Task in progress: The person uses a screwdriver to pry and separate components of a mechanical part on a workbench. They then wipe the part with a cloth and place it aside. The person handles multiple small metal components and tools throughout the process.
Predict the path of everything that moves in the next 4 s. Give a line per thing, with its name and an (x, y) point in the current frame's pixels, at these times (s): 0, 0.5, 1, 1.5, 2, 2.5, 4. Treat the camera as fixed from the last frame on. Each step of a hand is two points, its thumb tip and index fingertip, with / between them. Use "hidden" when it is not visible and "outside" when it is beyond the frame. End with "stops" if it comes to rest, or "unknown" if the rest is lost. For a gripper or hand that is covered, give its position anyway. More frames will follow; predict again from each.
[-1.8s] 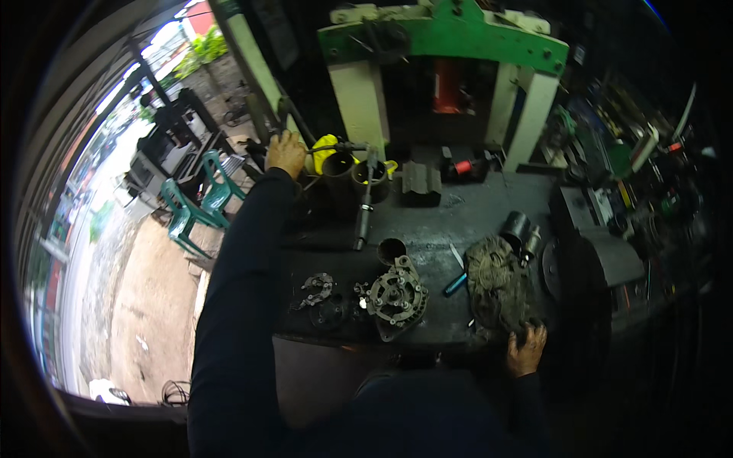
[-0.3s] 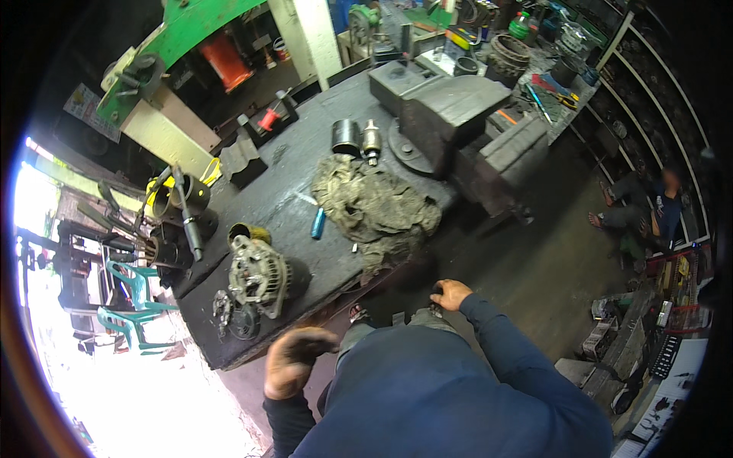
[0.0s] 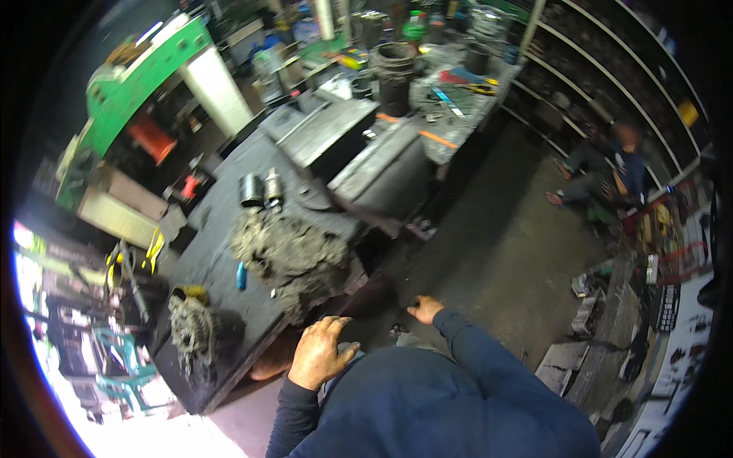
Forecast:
left hand: (356, 347)/(347, 319) (468, 304)/(481, 280) (482, 264)/(485, 242) (438, 364)/(415, 352) (358, 430)/(334, 424) (342, 438)/(333, 439) (190, 387)/(201, 394)
right hand: (407, 309)/(416, 302) (495, 389)/(490, 395) (514, 308)/(513, 312) (513, 287)/(516, 287) (412, 316)/(413, 304) (282, 376)/(268, 365) (457, 128)/(443, 109)

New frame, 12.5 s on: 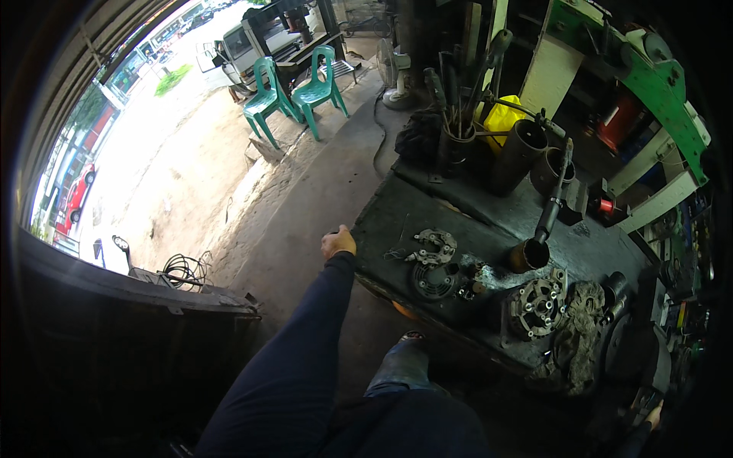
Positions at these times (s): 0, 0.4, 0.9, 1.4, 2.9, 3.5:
dirty olive-grey rag: (576, 335) (576, 335) (576, 335) (576, 327) (571, 332) (615, 349)
left hand: (341, 225)/(335, 238) (337, 222)/(328, 236) (330, 214)/(325, 228) (330, 212)/(326, 224) (589, 333)/(590, 316) (611, 371)/(614, 348)
right hand: (662, 396)/(657, 410) (663, 397)/(658, 416) (638, 392)/(648, 390) (563, 331)/(575, 328) (553, 341)/(552, 329) (620, 345)/(631, 326)

